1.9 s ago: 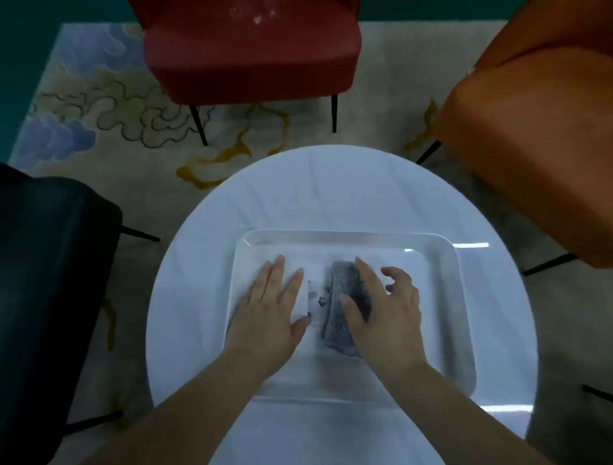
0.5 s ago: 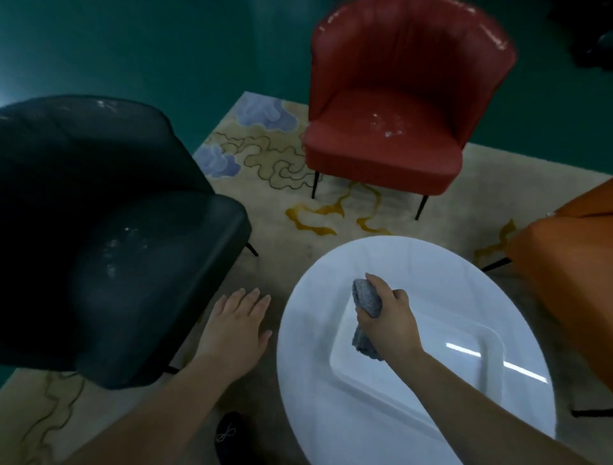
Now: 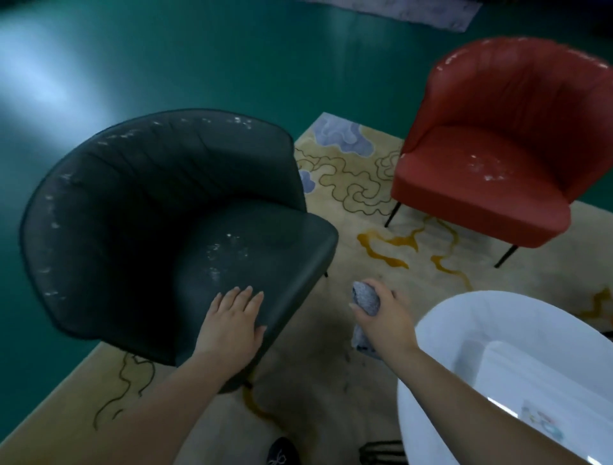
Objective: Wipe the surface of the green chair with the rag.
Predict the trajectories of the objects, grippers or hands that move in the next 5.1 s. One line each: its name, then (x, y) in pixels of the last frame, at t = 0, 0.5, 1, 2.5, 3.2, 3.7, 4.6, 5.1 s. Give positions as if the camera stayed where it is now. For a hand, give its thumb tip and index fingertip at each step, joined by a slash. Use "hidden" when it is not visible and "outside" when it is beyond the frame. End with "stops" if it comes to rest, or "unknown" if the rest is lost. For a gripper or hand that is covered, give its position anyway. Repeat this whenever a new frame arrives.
gray rag: (364, 317) (274, 244) (240, 223) (209, 293) (225, 266) (246, 242) (225, 241) (230, 223)
left hand: (267, 320)/(261, 284) (201, 276)/(182, 252) (203, 266)/(168, 255) (219, 306)/(184, 289) (227, 306)/(192, 291) (232, 277)/(197, 267) (226, 270)/(190, 263) (226, 269)/(190, 261)
right hand: (353, 301)/(364, 279) (262, 239)/(269, 219) (229, 219)/(226, 207) (210, 296)/(197, 289) (223, 269)/(216, 259) (244, 242)/(242, 230) (228, 243)/(221, 232) (232, 223)/(227, 216)

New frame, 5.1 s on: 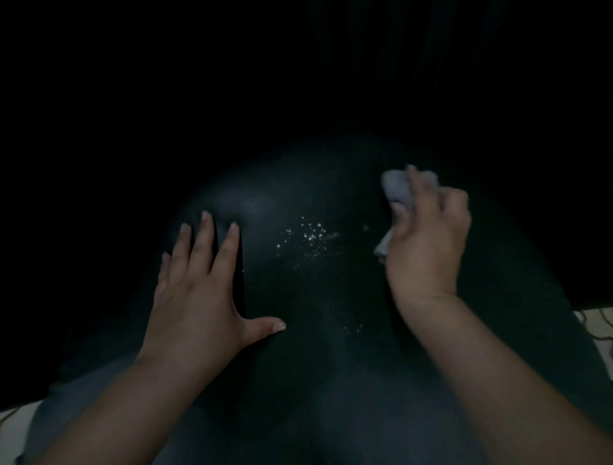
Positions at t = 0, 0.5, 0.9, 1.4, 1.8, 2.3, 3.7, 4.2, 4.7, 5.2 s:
gray rag: (398, 201) (345, 208) (352, 202) (320, 205) (267, 227) (241, 247) (336, 316) (383, 258) (362, 170) (340, 139)
left hand: (288, 328)/(232, 220) (287, 325)/(231, 215) (271, 326)/(219, 218) (267, 321)/(212, 220) (258, 324)/(193, 225) (254, 331)/(186, 232) (312, 369)/(270, 261) (315, 334)/(274, 231) (322, 325)/(277, 221) (321, 321)/(274, 217)
right hand: (400, 207)/(406, 175) (348, 224)/(346, 194) (346, 204)/(371, 164) (304, 197)/(324, 193) (264, 229)/(271, 206) (242, 254)/(247, 239) (333, 322)/(334, 311) (377, 255)/(382, 252) (360, 164)/(363, 166) (332, 134)/(338, 136)

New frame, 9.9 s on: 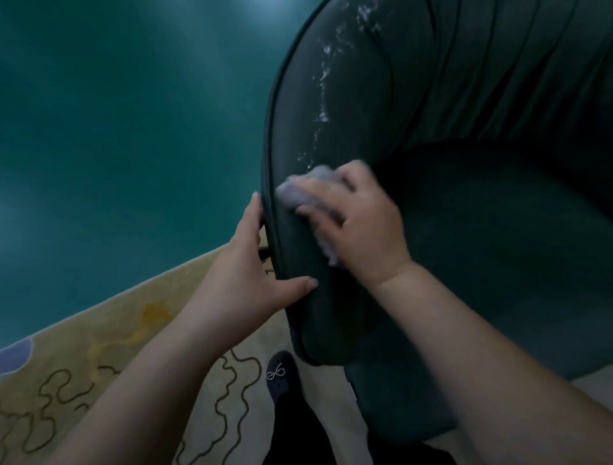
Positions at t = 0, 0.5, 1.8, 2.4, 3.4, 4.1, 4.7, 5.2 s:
gray rag: (314, 199) (347, 194) (361, 143) (365, 121) (328, 46) (366, 44) (357, 12) (372, 26)
left hand: (317, 284)/(267, 190) (303, 250)/(261, 143) (320, 157)/(275, 72) (323, 153)/(276, 69) (306, 103)/(312, 27) (313, 72)/outside (329, 61)/outside (332, 62)/outside
right hand: (305, 202)/(299, 171) (351, 164)/(356, 143) (366, 120)/(371, 103) (373, 99)/(377, 85) (319, 37)/(326, 14) (368, 18)/outside (344, 0)/outside (364, 15)/(366, 5)

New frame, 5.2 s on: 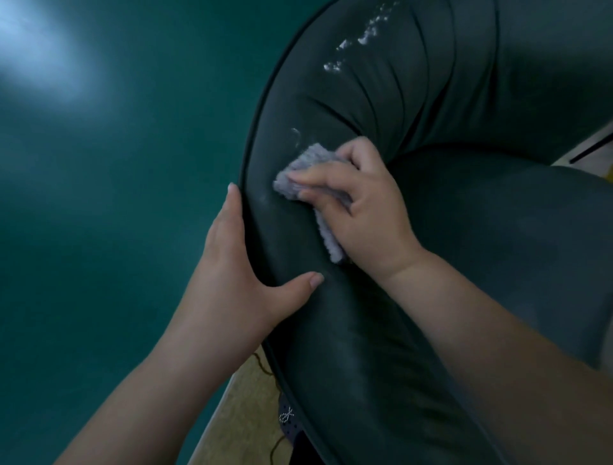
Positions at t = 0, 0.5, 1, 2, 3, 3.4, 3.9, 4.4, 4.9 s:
gray rag: (316, 190) (362, 203) (355, 164) (378, 277) (384, 149) (376, 104) (323, 48) (364, 40) (411, 48)
left hand: (325, 287)/(238, 177) (327, 262)/(238, 163) (324, 226)/(241, 135) (339, 230)/(333, 162) (325, 190)/(320, 130) (289, 131)/(289, 99) (293, 81)/(295, 48) (316, 52)/(316, 21) (333, 40)/outside
right hand: (299, 184)/(292, 170) (347, 198)/(340, 193) (345, 159)/(342, 135) (368, 245)/(361, 258) (386, 120)/(394, 106) (391, 67)/(395, 64) (316, 24)/(331, 7) (361, 21)/(373, 3) (413, 28)/(424, 9)

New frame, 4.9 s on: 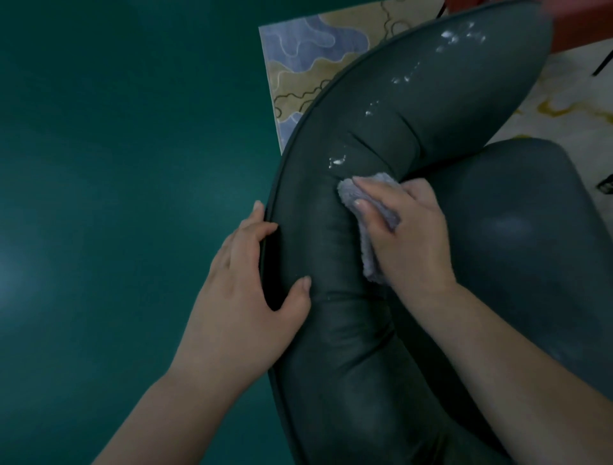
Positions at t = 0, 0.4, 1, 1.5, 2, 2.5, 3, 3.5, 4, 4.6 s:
gray rag: (370, 216) (373, 204) (348, 142) (340, 111) (362, 95) (394, 104) (430, 95) (439, 52) (462, 18) (485, 60)
left hand: (310, 285)/(283, 226) (316, 279)/(283, 204) (318, 225)/(299, 132) (313, 194)/(316, 108) (335, 153)/(332, 78) (349, 142)/(348, 70) (375, 101)/(387, 37) (377, 73)/(418, 17) (413, 58)/(441, 12) (428, 68)/(462, 4)
right hand: (359, 199)/(356, 174) (363, 188)/(365, 165) (342, 123)/(346, 106) (326, 92)/(336, 75) (350, 75)/(362, 61) (391, 91)/(397, 80) (429, 81)/(443, 65) (435, 39)/(452, 26) outside (492, 51)/(512, 34)

